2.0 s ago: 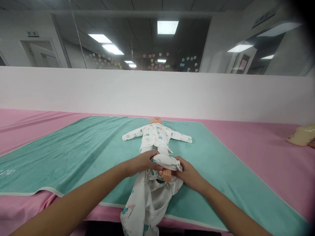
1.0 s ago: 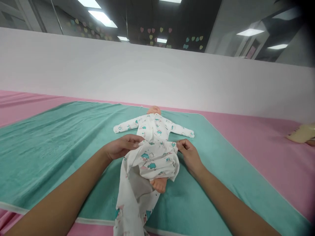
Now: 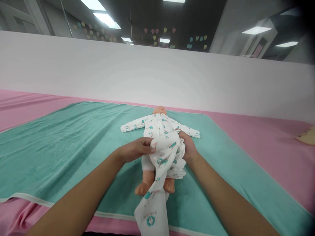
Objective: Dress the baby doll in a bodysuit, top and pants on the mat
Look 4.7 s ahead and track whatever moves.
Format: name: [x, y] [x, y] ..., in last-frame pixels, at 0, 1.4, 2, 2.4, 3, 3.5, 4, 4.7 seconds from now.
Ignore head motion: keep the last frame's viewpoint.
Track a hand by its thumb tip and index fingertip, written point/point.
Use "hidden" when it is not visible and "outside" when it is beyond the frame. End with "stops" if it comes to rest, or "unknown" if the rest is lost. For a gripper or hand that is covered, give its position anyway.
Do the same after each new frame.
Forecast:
white patterned baby pants: [162, 165] [156, 169] [157, 171] [163, 170] [163, 165] [158, 161] [156, 160] [158, 158]
left hand: [157, 149]/[159, 152] [158, 147]/[158, 148] [158, 146]/[159, 149] [160, 154]/[161, 153] [159, 155]/[162, 151] [158, 143]/[162, 145] [154, 143]/[159, 142] [155, 146]/[160, 142]
right hand: [175, 138]/[178, 137] [161, 140]/[156, 138] [159, 145]/[152, 144] [163, 140]/[153, 143] [161, 144]/[153, 142] [161, 153]/[154, 144] [156, 157]/[151, 149] [160, 149]/[153, 143]

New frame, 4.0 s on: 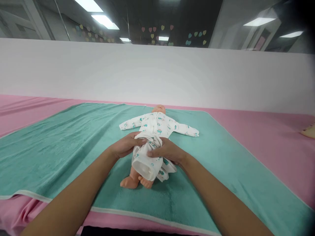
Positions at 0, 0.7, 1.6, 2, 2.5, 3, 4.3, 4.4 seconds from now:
white patterned baby pants: [150, 157] [152, 155] [150, 156] [152, 156] [154, 154] [147, 171] [156, 192] [157, 191]
left hand: [148, 140]/[154, 140] [148, 144]/[155, 140] [147, 140]/[153, 141] [148, 153]/[156, 141] [147, 141]/[151, 128] [138, 158]/[138, 156] [137, 189]/[140, 179] [136, 187]/[138, 174]
right hand: [149, 154]/[145, 146] [153, 146]/[147, 141] [148, 153]/[143, 142] [155, 146]/[150, 140] [148, 150]/[147, 138] [144, 153]/[142, 146] [136, 176]/[130, 155] [139, 179]/[128, 156]

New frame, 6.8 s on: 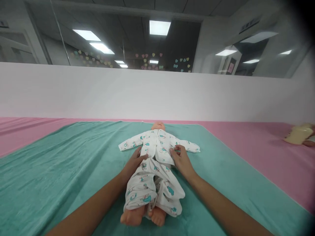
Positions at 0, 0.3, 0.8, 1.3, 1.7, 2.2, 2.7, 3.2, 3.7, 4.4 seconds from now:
white patterned baby pants: [154, 186] [154, 186] [154, 186] [154, 186] [154, 186] [167, 191] [168, 197] [167, 193] [164, 183] [162, 173]
left hand: [149, 153]/[146, 145] [150, 155]/[147, 145] [155, 158]/[147, 146] [146, 149]/[146, 153] [119, 158]/[121, 153] [152, 168]/[154, 167] [157, 190]/[158, 179] [156, 175]/[155, 171] [155, 153]/[154, 153] [156, 141]/[156, 136]
right hand: [172, 149]/[175, 145] [169, 149]/[171, 142] [165, 162]/[169, 143] [171, 152]/[168, 150] [202, 154]/[201, 152] [173, 166]/[177, 171] [171, 179]/[168, 176] [168, 175]/[168, 168] [170, 154]/[166, 154] [165, 142]/[160, 136]

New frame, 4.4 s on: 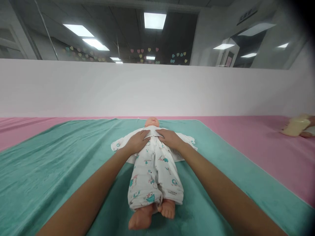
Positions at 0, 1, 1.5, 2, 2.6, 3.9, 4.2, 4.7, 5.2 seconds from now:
white patterned baby pants: [156, 169] [156, 163] stops
left hand: [150, 137]/[151, 132] [143, 138]/[140, 141] [144, 142]/[142, 143] [143, 140]/[141, 141] [141, 146]/[148, 143] [143, 140]/[142, 137] [140, 134]/[141, 133] [144, 131]/[145, 131] [142, 126]/[142, 130]
right hand: [160, 137]/[155, 132] [163, 137]/[169, 140] [164, 144]/[163, 142] [164, 143]/[161, 144] [164, 140]/[160, 141] [162, 143]/[160, 142] [166, 139]/[164, 137] [166, 134]/[163, 136] [169, 131]/[164, 134]

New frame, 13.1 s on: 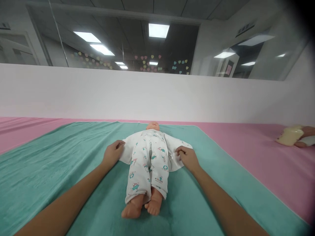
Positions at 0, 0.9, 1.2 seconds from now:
white patterned baby pants: [149, 163] [149, 163] [150, 155]
left hand: [123, 145]/[125, 144] [136, 149]/[132, 155] [135, 181]/[129, 189]
right hand: [182, 152]/[176, 153] [162, 160]/[164, 165] [143, 198]/[147, 195]

